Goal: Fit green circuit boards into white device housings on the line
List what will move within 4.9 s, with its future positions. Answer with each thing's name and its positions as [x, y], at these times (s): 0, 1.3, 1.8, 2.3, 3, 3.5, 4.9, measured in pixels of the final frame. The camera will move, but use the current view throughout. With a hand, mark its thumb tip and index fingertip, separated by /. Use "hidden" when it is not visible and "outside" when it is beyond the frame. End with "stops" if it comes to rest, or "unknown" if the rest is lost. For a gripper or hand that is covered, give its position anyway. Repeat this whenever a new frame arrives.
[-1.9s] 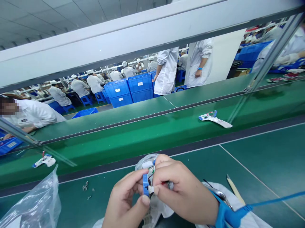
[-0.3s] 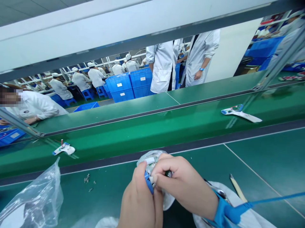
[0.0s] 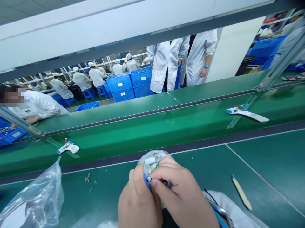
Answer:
white thermometer housing with green circuit board: [152, 184] [131, 128] stops
white thermometer housing with green circuit board: [69, 148] [80, 146] [107, 124] [178, 171] [180, 159] [167, 165] [159, 177]
left hand: [147, 180]/[141, 165] [97, 144]/[93, 144] [114, 130]/[113, 127] [165, 196]/[178, 198] [161, 171]/[144, 155] [165, 171]/[155, 163] [154, 179]/[147, 166]
right hand: [155, 177]/[158, 194] [159, 178]/[152, 174] [156, 160]/[153, 155] [187, 134]/[168, 144] [191, 192]/[180, 145] [167, 151]/[162, 153] [162, 161]/[165, 171]

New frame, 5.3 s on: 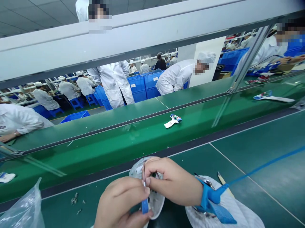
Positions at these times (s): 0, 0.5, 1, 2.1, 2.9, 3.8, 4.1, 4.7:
white thermometer housing with green circuit board: [152, 199] [149, 189] [152, 198] [149, 199] [122, 153] stops
left hand: [157, 206]/[151, 192] [139, 180]/[132, 167] [145, 189]/[144, 169] [157, 199]/[151, 183] [135, 162]/[132, 155] [83, 213]/[80, 213] [100, 207]/[105, 213] [129, 216]/[131, 210]
right hand: [145, 182]/[145, 193] [148, 161]/[147, 165] [149, 181]/[156, 194] [161, 196]/[172, 202] [153, 163]/[152, 168] [153, 184]/[148, 178] [131, 207]/[129, 216] [120, 216]/[129, 221]

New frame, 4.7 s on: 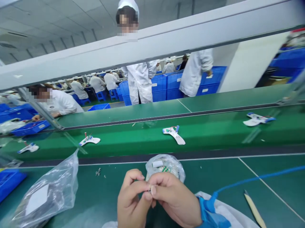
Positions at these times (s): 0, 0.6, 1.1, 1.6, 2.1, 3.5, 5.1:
white thermometer housing with green circuit board: [90, 140] [90, 140] [97, 138] [141, 132] [162, 150] [163, 145] [155, 146]
small metal battery spring contact: [150, 189] [151, 184] [159, 169] [161, 164] [162, 176] [166, 168] [156, 169]
left hand: [152, 192]/[153, 189] [149, 187]/[154, 190] [112, 132]/[109, 131] [136, 150]/[138, 148] [158, 174]/[157, 165] [159, 173]/[159, 160] unknown
right hand: [146, 188]/[150, 196] [148, 180]/[152, 184] [157, 165]/[164, 173] [163, 162]/[163, 169] [168, 172]/[165, 179] [172, 165]/[169, 172] [169, 176]/[155, 175]

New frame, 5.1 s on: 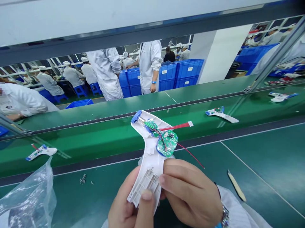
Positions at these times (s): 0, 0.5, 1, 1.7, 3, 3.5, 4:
white thermometer housing with green circuit board: [153, 149] [152, 146] [176, 165] [171, 158] [158, 176] [162, 185] [159, 169]
right hand: [169, 180]/[154, 187] [166, 186]/[152, 183] [202, 130]/[167, 135] [183, 137]/[170, 137] [160, 150]/[155, 141] [157, 174]/[163, 178] [170, 153]/[162, 150]

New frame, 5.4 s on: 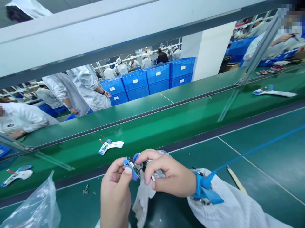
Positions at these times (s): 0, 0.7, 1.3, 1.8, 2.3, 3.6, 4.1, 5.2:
white thermometer housing with green circuit board: [144, 182] [163, 180] [169, 178] [170, 179] [168, 183] [174, 118] stops
white thermometer housing with green circuit board: [111, 146] [111, 146] [111, 146] [111, 146] [111, 146] [146, 137] [145, 160] [151, 187]
left hand: [130, 163]/[130, 161] [145, 171]/[144, 159] [151, 178]/[151, 164] [154, 178]/[153, 165] [162, 190]/[156, 168] [138, 172]/[139, 164] [139, 171]/[140, 156] [145, 180]/[145, 169]
right hand: [147, 184]/[148, 189] [150, 164]/[155, 176] [160, 174]/[164, 190] [162, 175]/[167, 190] [165, 181]/[175, 194] [149, 137]/[150, 136] [157, 175]/[142, 188] [144, 178]/[144, 185]

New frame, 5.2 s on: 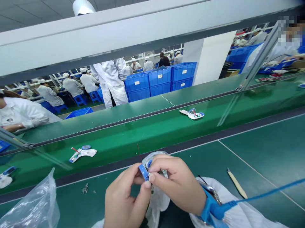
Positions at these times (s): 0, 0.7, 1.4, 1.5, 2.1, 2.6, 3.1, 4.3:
white thermometer housing with green circuit board: [153, 185] [148, 182] [140, 176] [139, 176] [140, 175] [156, 181] [157, 180] [159, 179]
left hand: [149, 177]/[148, 167] [133, 165]/[136, 156] [130, 160]/[136, 158] [129, 160]/[133, 157] [128, 161]/[130, 156] [140, 169]/[141, 158] [147, 174]/[145, 161] [150, 177]/[151, 164]
right hand: [147, 175]/[148, 182] [148, 186]/[143, 186] [145, 180]/[139, 182] [145, 179]/[138, 178] [142, 178]/[138, 185] [153, 164]/[152, 178] [158, 172]/[161, 188] [161, 173]/[166, 188]

